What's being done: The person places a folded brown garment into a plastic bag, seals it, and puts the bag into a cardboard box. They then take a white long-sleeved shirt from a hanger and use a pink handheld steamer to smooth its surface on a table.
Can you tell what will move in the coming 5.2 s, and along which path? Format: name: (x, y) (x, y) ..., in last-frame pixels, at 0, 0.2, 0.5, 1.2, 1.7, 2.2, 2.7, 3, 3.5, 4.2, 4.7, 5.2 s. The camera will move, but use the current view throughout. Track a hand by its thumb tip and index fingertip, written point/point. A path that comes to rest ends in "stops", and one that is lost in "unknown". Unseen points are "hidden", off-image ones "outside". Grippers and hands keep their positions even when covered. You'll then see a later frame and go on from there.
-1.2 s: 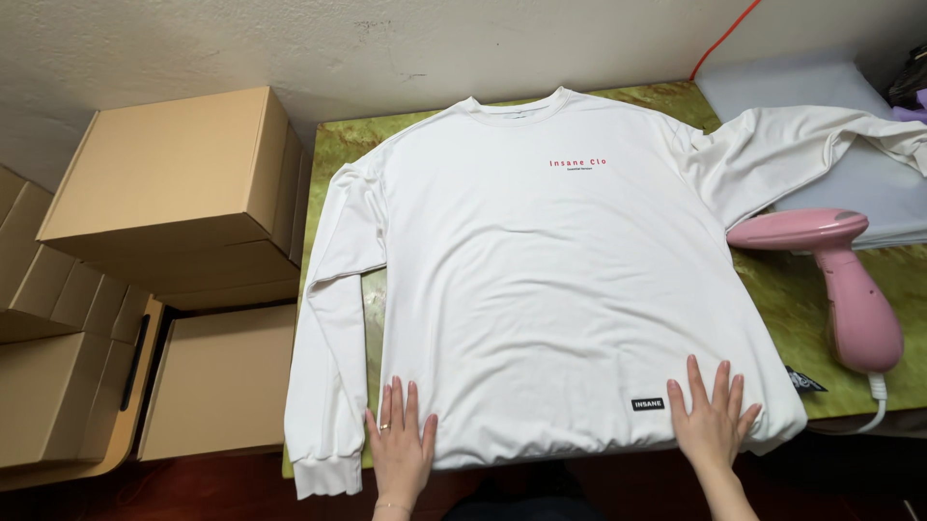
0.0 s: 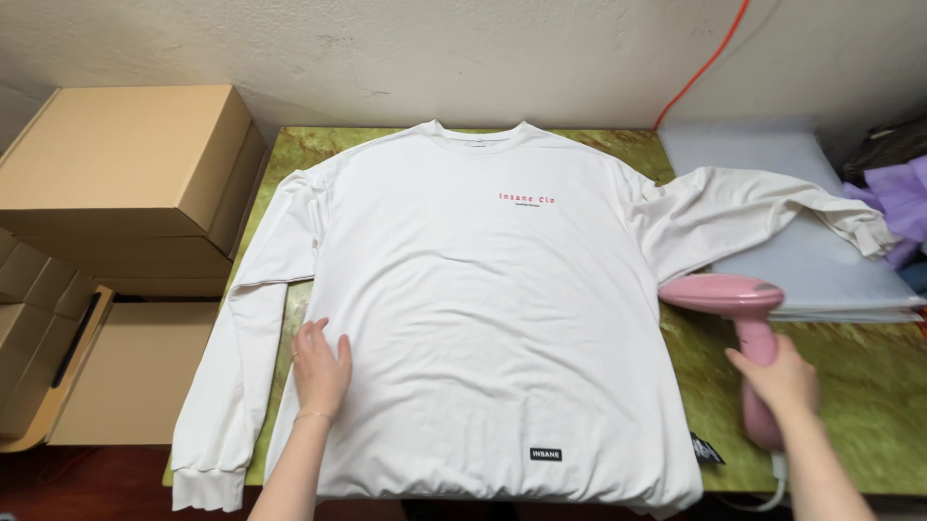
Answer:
pink handheld steamer: (755, 340) (768, 334) (751, 279) (375, 137) (460, 128) (655, 158) (600, 158) (412, 173) (437, 177) (736, 236) (476, 216) (420, 241)
left hand: (342, 338)/(324, 321) (346, 310)/(329, 292) (332, 251)/(315, 233) (329, 194)/(324, 181) (327, 198)/(320, 180) (321, 199)/(317, 182) (322, 199)/(316, 181) (334, 200)/(317, 182) (329, 200)/(315, 180) (325, 198)/(316, 184) (328, 267)/(327, 245) (324, 259)/(327, 238)
right hand: (730, 350)/(760, 343) (743, 348)/(774, 332) (753, 319)/(754, 261) (385, 157)/(373, 129) (471, 144)/(455, 123) (676, 178)/(655, 140) (622, 173)/(614, 155) (428, 197)/(421, 170) (455, 196)/(442, 173) (753, 264)/(744, 223) (487, 246)/(487, 217) (436, 266)/(430, 233)

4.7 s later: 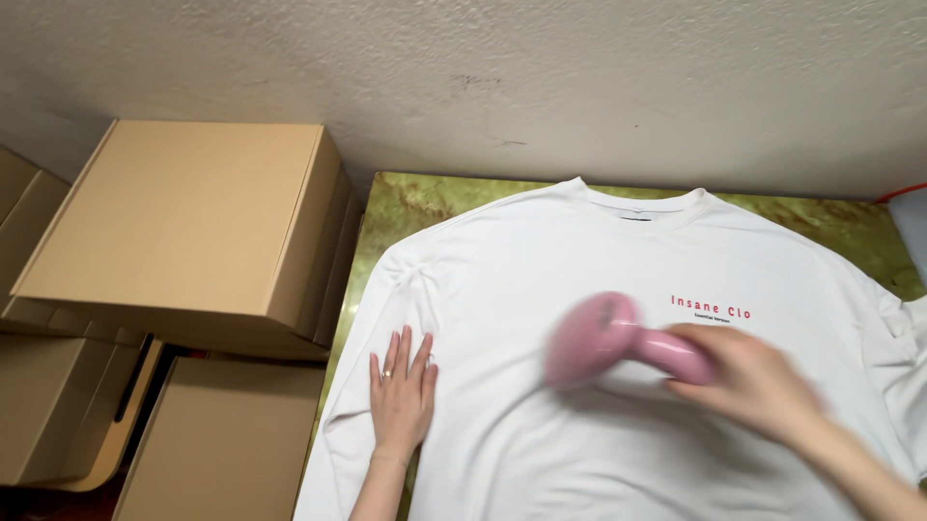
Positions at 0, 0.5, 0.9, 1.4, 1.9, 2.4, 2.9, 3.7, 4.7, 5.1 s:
pink handheld steamer: (660, 350) (571, 367) (850, 429) outside (680, 510) (572, 457) outside outside outside outside
left hand: (432, 368)/(430, 335) (422, 347)/(425, 318) (410, 352)/(414, 319) (418, 375)/(415, 337) (448, 456)/(433, 420) (445, 464)/(431, 424) (440, 466)/(425, 425) outside/(407, 507) outside/(407, 517) outside/(403, 518)
right hand: (668, 389)/(661, 337) (583, 396)/(573, 343) (858, 473)/(850, 408) outside outside/(654, 481) (584, 508)/(561, 429) outside outside outside outside

